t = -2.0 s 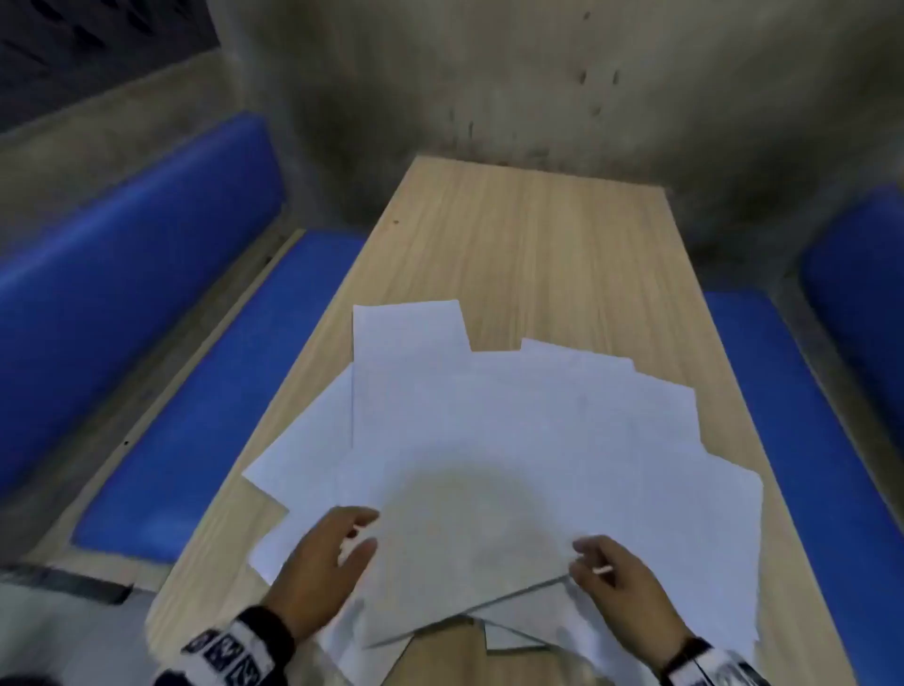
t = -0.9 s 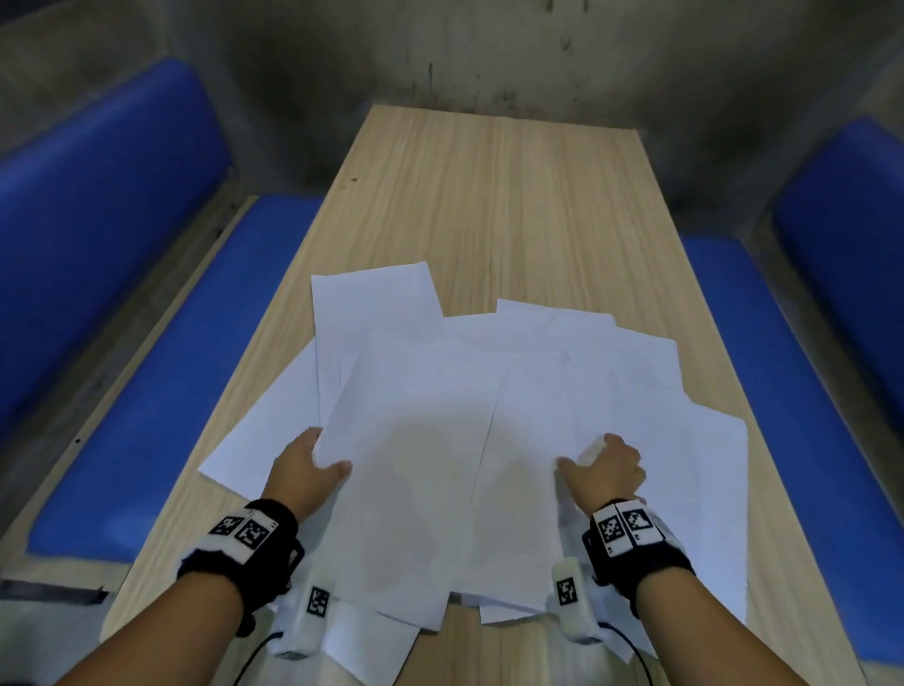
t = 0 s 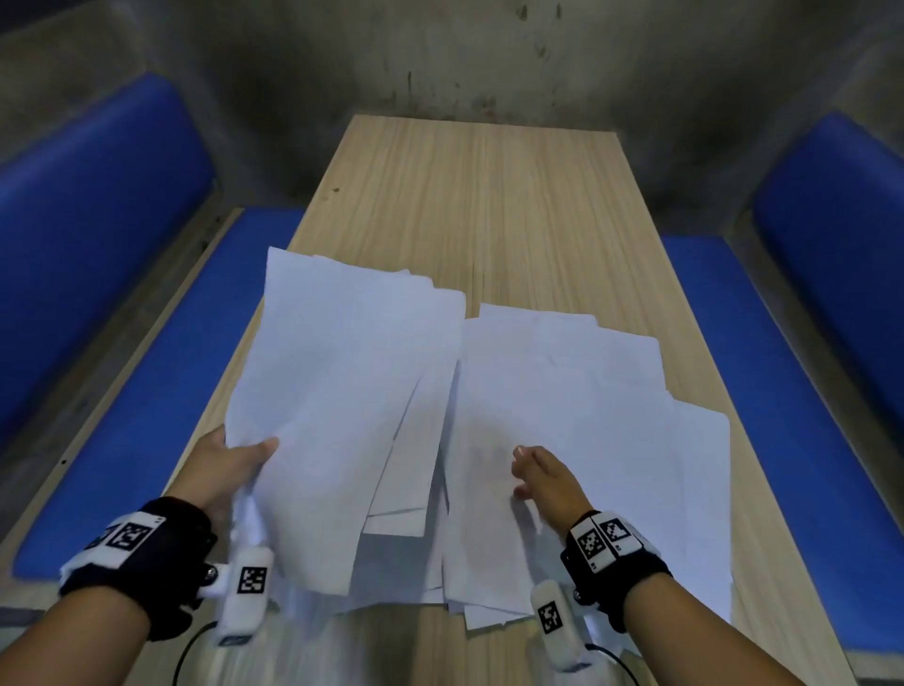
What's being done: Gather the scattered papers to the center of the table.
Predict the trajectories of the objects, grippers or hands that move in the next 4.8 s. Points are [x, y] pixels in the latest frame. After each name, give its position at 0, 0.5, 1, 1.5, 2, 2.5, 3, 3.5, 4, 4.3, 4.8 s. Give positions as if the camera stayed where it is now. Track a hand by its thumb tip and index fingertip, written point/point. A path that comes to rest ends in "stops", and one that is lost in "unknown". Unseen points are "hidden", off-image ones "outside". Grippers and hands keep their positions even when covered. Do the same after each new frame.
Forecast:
white paper sheets: [350, 417] [452, 467] [569, 481] [599, 483] [487, 442] [463, 430] [518, 460] [517, 462] [512, 462] [502, 461] [488, 463]
left hand: [277, 440]/[276, 420] [409, 482]/[407, 463] [476, 471]/[441, 452] [516, 480]/[517, 469] [288, 426]/[284, 401] [309, 419]/[314, 396] [455, 456]/[445, 423] [470, 467]/[468, 440] [374, 454]/[332, 405] [328, 409]/[311, 403] [279, 440]/[264, 418]
right hand: [518, 448]/[510, 466] [498, 477]/[496, 457] [669, 508]/[665, 495] [672, 509]/[666, 496] [679, 495]/[680, 482] [650, 465]/[646, 455] [590, 462]/[584, 470] [575, 491]/[574, 467] [568, 483]/[575, 473] [562, 488]/[570, 481] [561, 489]/[568, 477]

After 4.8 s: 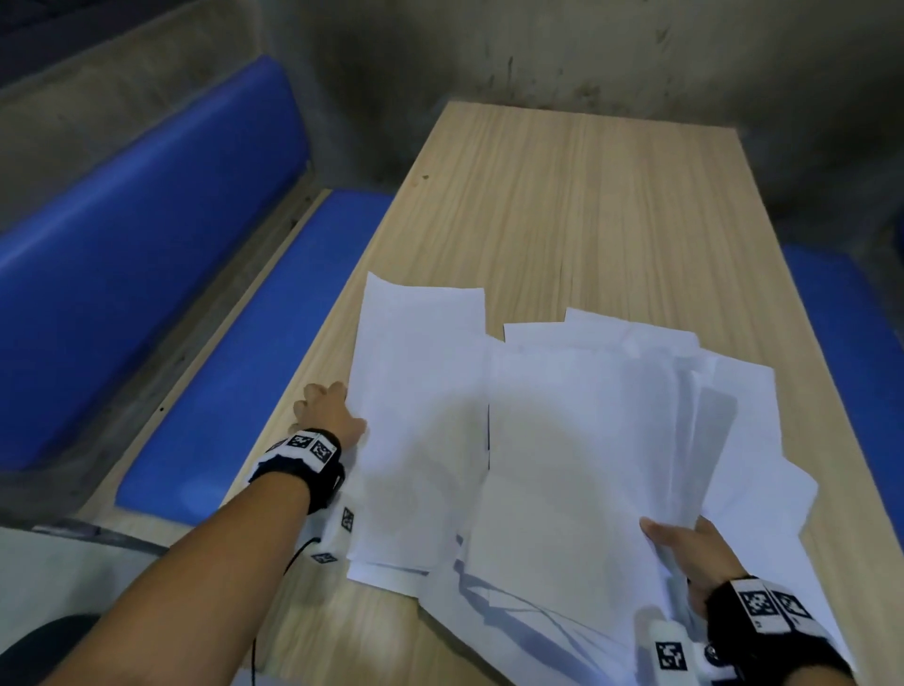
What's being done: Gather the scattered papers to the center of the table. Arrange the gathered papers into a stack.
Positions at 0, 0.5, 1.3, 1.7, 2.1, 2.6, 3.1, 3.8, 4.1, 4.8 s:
white paper sheets: [565, 481] [606, 463] [588, 480] [522, 452] [551, 482] [562, 494] [538, 474] [566, 457] [569, 451] [599, 417]
left hand: [355, 423]/[342, 399] [351, 321]/[356, 291] [517, 502]/[514, 467] [438, 466]/[440, 454] [477, 492]/[483, 483] [487, 523]/[495, 513] [438, 500]/[441, 505] [430, 497]/[428, 481] [431, 496]/[427, 476] [443, 493]/[444, 481]
right hand: [643, 522]/[650, 509] [706, 518]/[700, 490] [692, 487]/[668, 489] [687, 508]/[803, 527] [728, 533]/[767, 521] [682, 528]/[689, 518] [761, 508]/[749, 485] outside outside [840, 386]/[833, 367]

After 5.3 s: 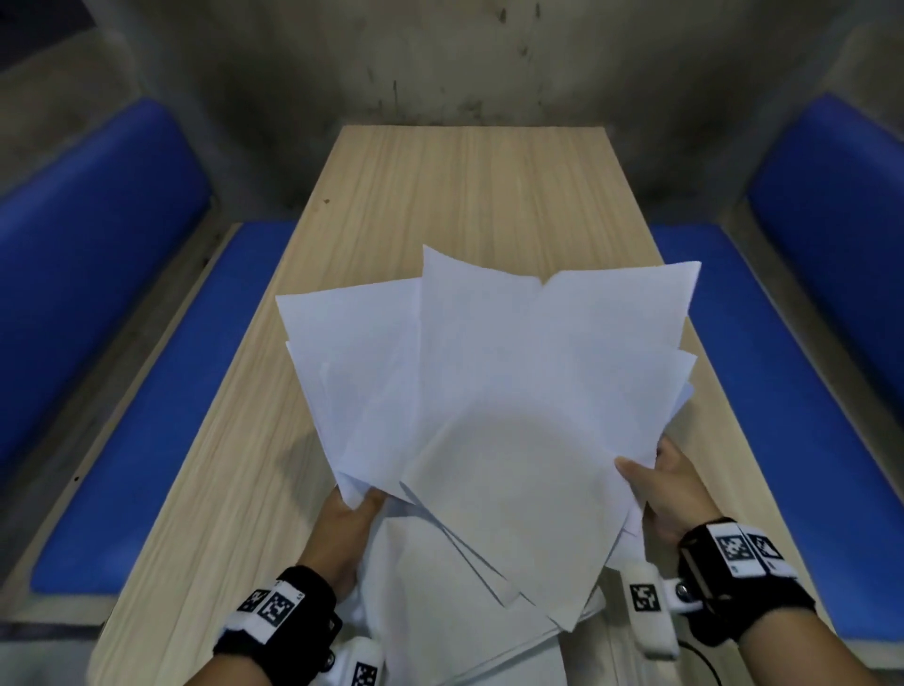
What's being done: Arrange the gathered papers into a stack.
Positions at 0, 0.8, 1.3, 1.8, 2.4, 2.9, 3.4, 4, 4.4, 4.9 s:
white paper sheets: [494, 446] [500, 463] [488, 461] [496, 440] [449, 477] [469, 457] [470, 464] [464, 449] [452, 450] [424, 472]
left hand: [387, 481]/[388, 465] [390, 477]/[397, 468] [370, 483]/[379, 476] [335, 486]/[342, 475] unknown
right hand: [609, 462]/[615, 427] [614, 487]/[620, 471] [644, 448]/[635, 436] [726, 364]/[734, 378] [585, 391]/[569, 380] [680, 326]/[670, 311] [599, 437]/[592, 424] [618, 332]/[607, 313] [575, 335]/[567, 315] [497, 407]/[497, 395]

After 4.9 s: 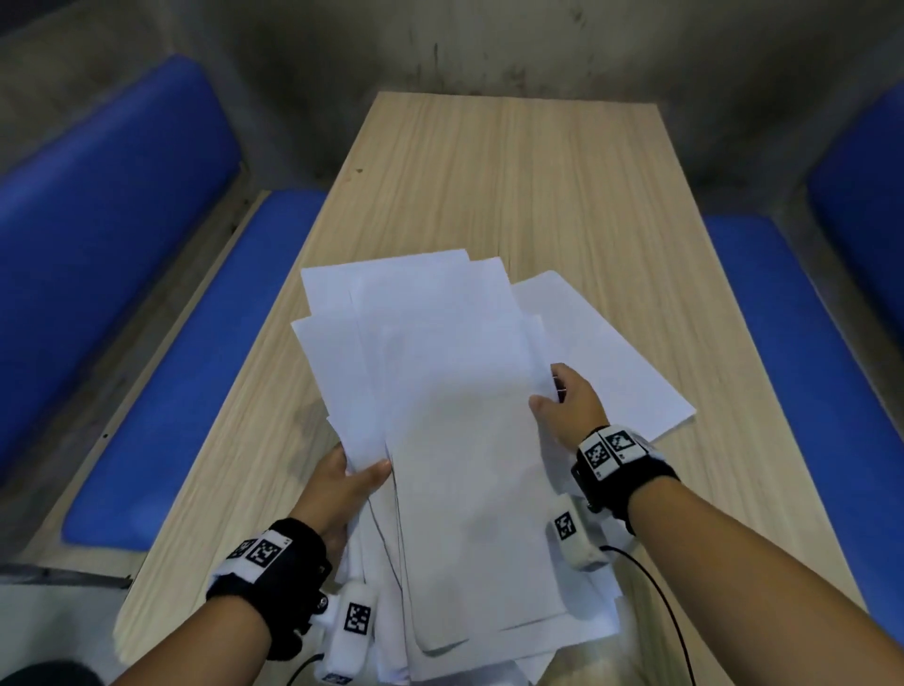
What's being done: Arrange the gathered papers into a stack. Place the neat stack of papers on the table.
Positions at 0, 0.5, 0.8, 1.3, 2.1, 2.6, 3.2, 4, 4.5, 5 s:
white paper sheets: [455, 460] [480, 464] [428, 460] [456, 470] [489, 454] [563, 220] [546, 278] [532, 364] [544, 374] [535, 333]
left hand: [395, 466]/[393, 437] [426, 432]/[423, 428] [355, 479]/[357, 453] [387, 486]/[391, 464] [445, 456]/[448, 423] [470, 356]/[463, 318] [464, 361]/[452, 322] [465, 369]/[451, 303] [549, 318]/[607, 235] [428, 266]/[432, 262]
right hand: [534, 397]/[534, 384] [540, 422]/[542, 388] [581, 366]/[603, 357] [578, 460]/[585, 438] [564, 439]/[562, 410] [614, 340]/[620, 336] [613, 350]/[645, 288] [600, 388]/[634, 328] [605, 384]/[607, 372] [684, 371]/[708, 336]

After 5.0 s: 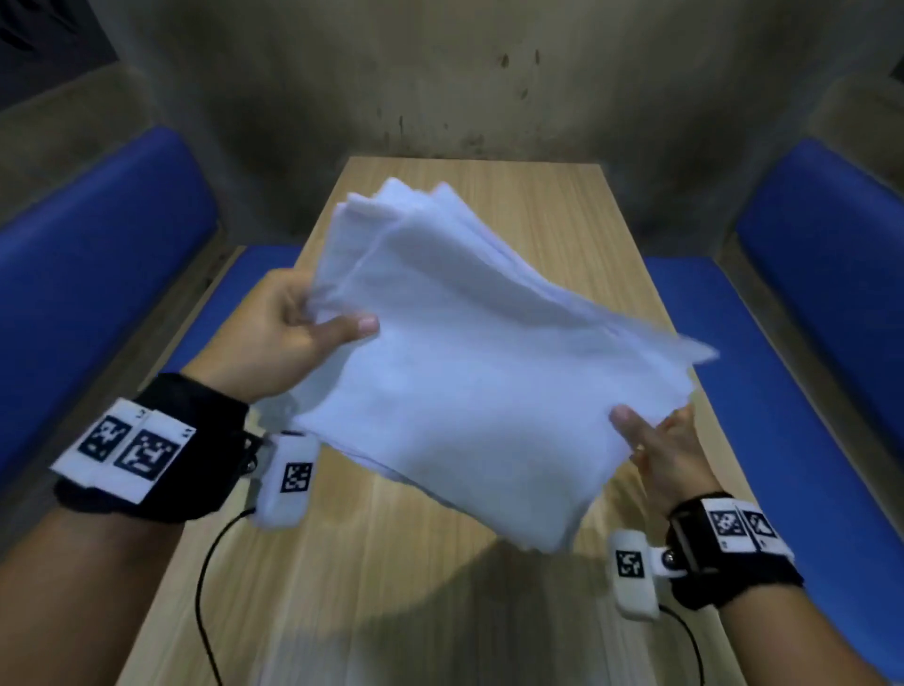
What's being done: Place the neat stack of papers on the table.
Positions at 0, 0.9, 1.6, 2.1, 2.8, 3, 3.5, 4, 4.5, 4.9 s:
white paper sheets: [483, 375] [465, 424] [462, 432] [464, 397] [464, 419] [463, 416] [460, 418] [467, 394] [475, 418] [493, 372]
left hand: [382, 322]/[385, 319] [345, 401]/[365, 357] [340, 402]/[307, 360] [339, 420]/[335, 386] [344, 426]/[302, 375] [341, 404]/[352, 364] [325, 402]/[344, 366] [335, 399]/[337, 376] [368, 390]/[316, 331] [412, 346]/[410, 352]
right hand: [615, 403]/[641, 370] [577, 393]/[573, 353] [572, 432]/[612, 371] [588, 412]/[605, 378] [574, 420]/[633, 360] [580, 416]/[578, 374] [584, 412]/[585, 369] [594, 405]/[600, 383] [572, 418]/[569, 397] [583, 355]/[600, 358]

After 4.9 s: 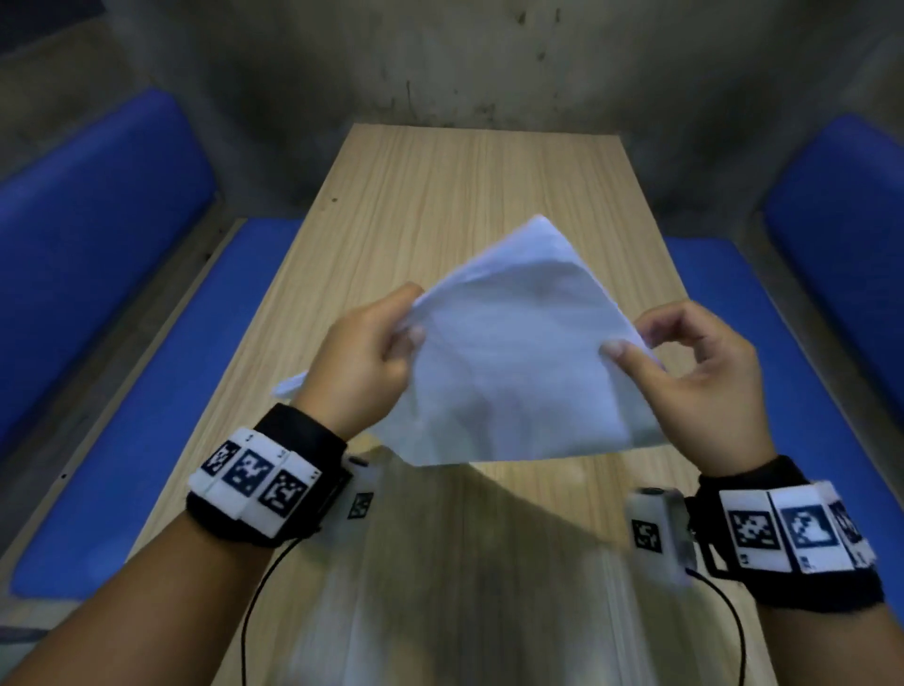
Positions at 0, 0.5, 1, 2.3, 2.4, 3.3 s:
white paper sheets: [508, 361] [499, 309] [484, 374] [486, 365] [487, 360] [476, 479]
left hand: [418, 330]/[416, 336] [387, 353]/[387, 314] [384, 309]/[397, 258] [395, 412]/[384, 390] [394, 407]/[381, 382] [412, 476]/[392, 464]
right hand: [612, 343]/[630, 348] [616, 299]/[657, 241] [603, 324]/[603, 275] [553, 418]/[554, 380] [556, 417]/[551, 379] [549, 491]/[559, 475]

